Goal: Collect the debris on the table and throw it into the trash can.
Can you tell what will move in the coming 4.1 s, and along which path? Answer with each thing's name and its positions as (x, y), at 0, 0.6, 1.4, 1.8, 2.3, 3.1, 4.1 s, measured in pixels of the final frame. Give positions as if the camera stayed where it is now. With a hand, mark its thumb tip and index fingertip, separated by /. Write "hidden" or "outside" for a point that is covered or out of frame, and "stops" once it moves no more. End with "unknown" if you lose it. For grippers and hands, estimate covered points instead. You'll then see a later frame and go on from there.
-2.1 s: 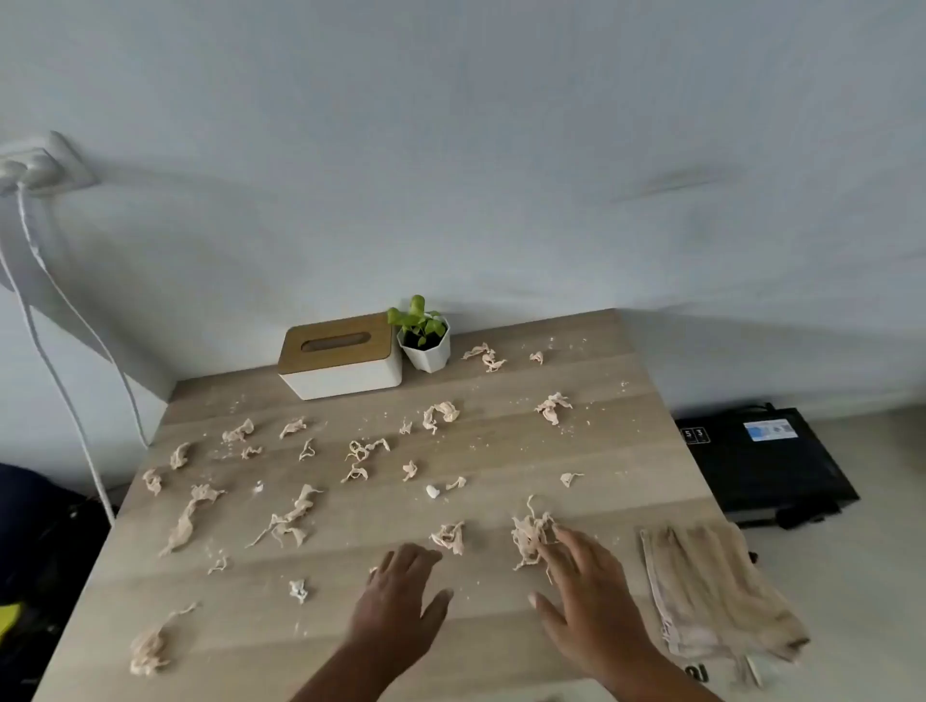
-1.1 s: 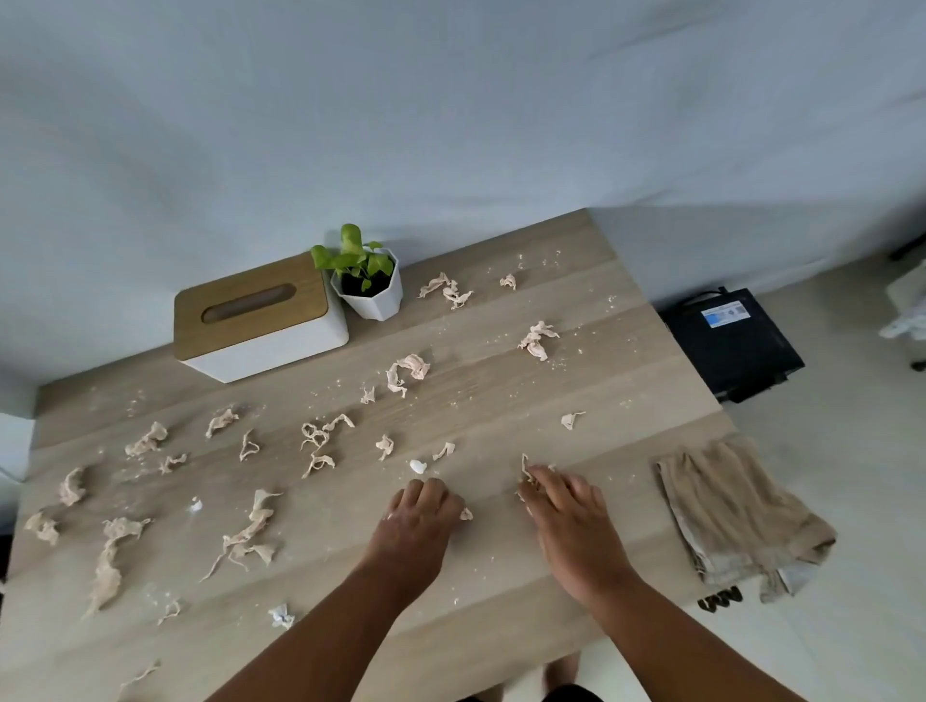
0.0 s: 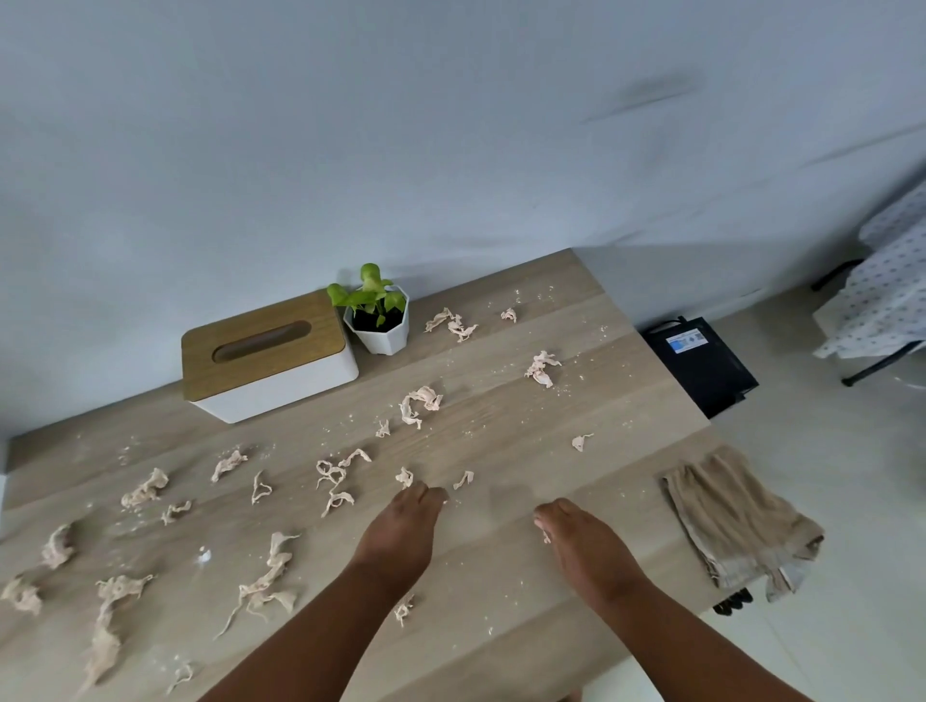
left hand: (421, 516)/(441, 499) (444, 504)/(426, 511) (451, 485)/(445, 483) (466, 481)/(456, 487) (467, 478)/(467, 469) (465, 379)/(468, 387) (464, 319)/(445, 320)
right hand: (549, 528)/(538, 519) (557, 506)/(565, 511) (581, 444)/(586, 441) (578, 444)/(584, 445) (593, 430)/(574, 414) (578, 390)/(565, 382) (540, 365)/(551, 362)

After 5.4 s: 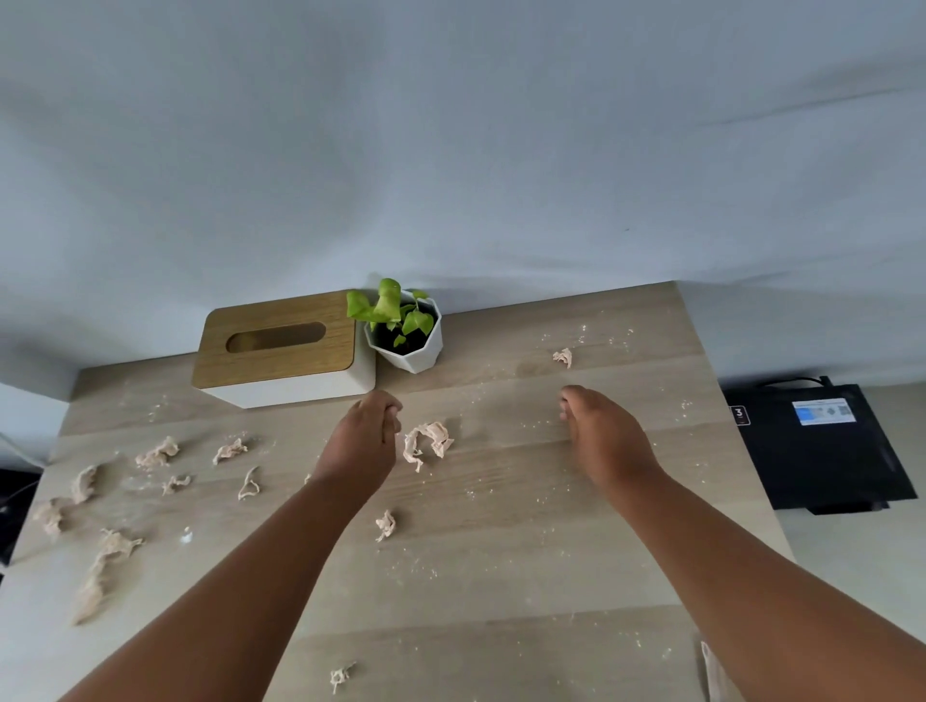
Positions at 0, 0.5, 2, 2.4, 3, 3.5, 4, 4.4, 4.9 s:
beige string clump: (427, 441) (431, 437) (345, 471) hidden hidden hidden hidden hidden hidden
left hand: (386, 410)/(393, 417) (442, 435)/(406, 425) (356, 475)/(343, 479) (301, 543)/(319, 536) (350, 683)/(329, 651) (329, 661)/(337, 637) (299, 595)/(315, 580) (310, 533)/(308, 498) (314, 519)/(311, 493)
right hand: (575, 418)/(567, 407) (557, 367)/(578, 360) (522, 463)/(513, 454) (478, 511)/(471, 504) (381, 542)/(399, 514) (381, 519)/(396, 517) (410, 522)/(396, 498) (372, 490)/(386, 472) (377, 478)/(386, 467)

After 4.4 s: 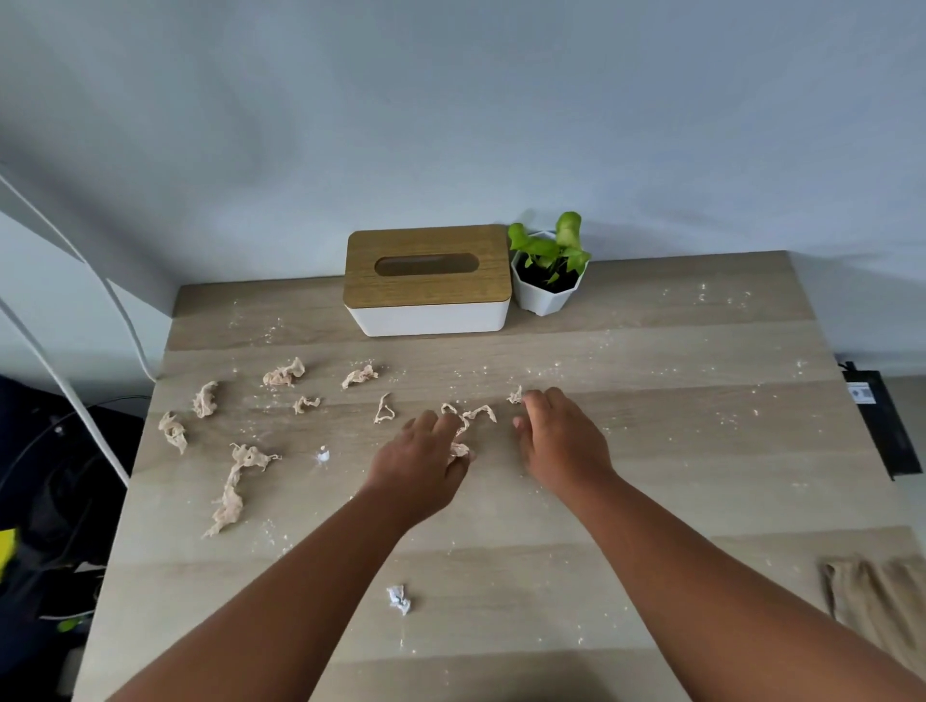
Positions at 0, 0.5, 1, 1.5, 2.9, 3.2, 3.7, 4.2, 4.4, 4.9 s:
beige string clump: hidden hidden hidden hidden hidden hidden (701, 499) (702, 614) (731, 670) outside
beige string clump: hidden hidden hidden hidden hidden (542, 435) (555, 459) (572, 553) (591, 588) (717, 690)
left hand: (469, 453)/(458, 423) (456, 444)/(447, 420) (439, 437)/(436, 424) (455, 424)/(439, 425) (497, 425)/(491, 430) (550, 442)/(552, 444) (547, 440)/(565, 444) (577, 525)/(583, 533) (601, 551)/(604, 566) (730, 662)/(733, 675)
right hand: (520, 419)/(527, 404) (516, 410)/(520, 401) (541, 415)/(529, 405) (553, 438)/(555, 446) (734, 522)/(730, 527) (727, 491)/(722, 501) (700, 494)/(702, 495) (697, 597)/(695, 606) (729, 650)/(718, 642) outside

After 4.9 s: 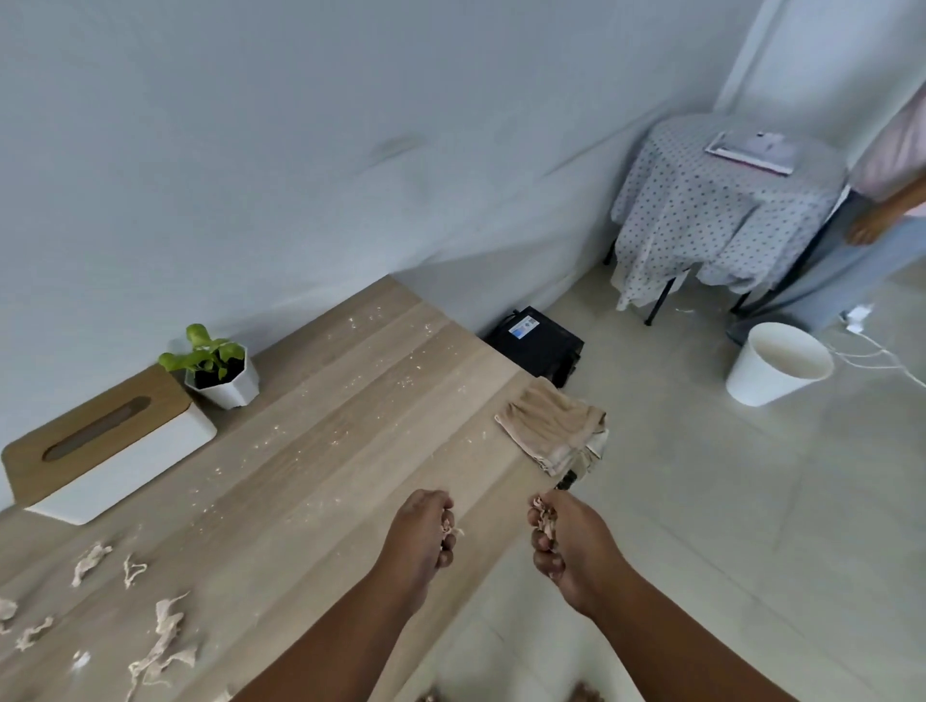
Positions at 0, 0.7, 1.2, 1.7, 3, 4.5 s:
beige string clump: (546, 518) (723, 534) (782, 507) (779, 442) (678, 396) (588, 445)
beige string clump: (449, 524) (621, 527) (677, 504) (687, 440) (635, 408) (561, 457)
left hand: (444, 502)/(450, 507) (622, 510)/(629, 512) (677, 489)/(685, 488) (688, 428)/(695, 427) (627, 401)/(631, 395) (562, 457)/(554, 453)
right hand: (541, 507)/(530, 507) (712, 528)/(702, 520) (767, 500)/(758, 494) (765, 437)/(755, 433) (666, 394)/(664, 393) (584, 442)/(581, 439)

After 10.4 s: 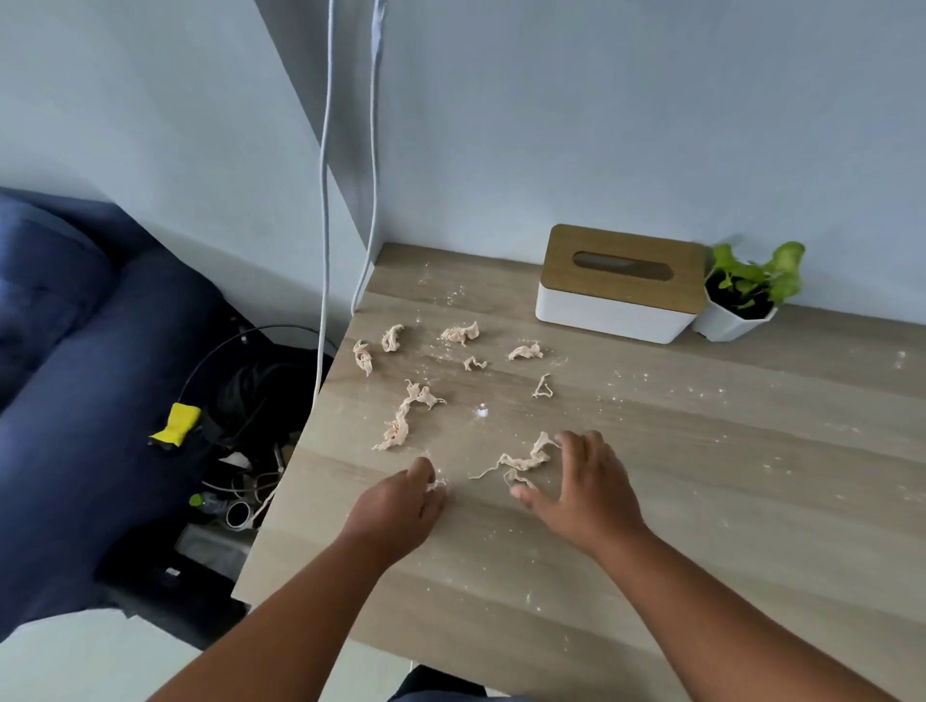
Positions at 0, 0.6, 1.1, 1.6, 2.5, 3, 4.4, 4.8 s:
branching beige string clump: (524, 462) (511, 462) (523, 452) (539, 429) hidden hidden hidden hidden
long beige string clump: (407, 414) (407, 414) (407, 414) (424, 396) (431, 405) (429, 413) hidden hidden
beige string loop: (543, 386) (543, 386) (543, 386) (543, 386) (538, 380) (522, 379) hidden hidden
left hand: (443, 484)/(426, 482) (433, 481)/(425, 476) (396, 426)/(397, 425) (409, 407)/(409, 411) (429, 402)/(416, 398) (431, 405)/(410, 414) (393, 346)/(384, 360) (376, 354)/(357, 349)
right hand: (517, 491)/(559, 447) (528, 471)/(532, 473) (526, 450)/(537, 469) (555, 462)/(541, 449) (538, 390)/(554, 385) (530, 393)/(541, 392) (542, 364)/(533, 350) (513, 364)/(530, 359)

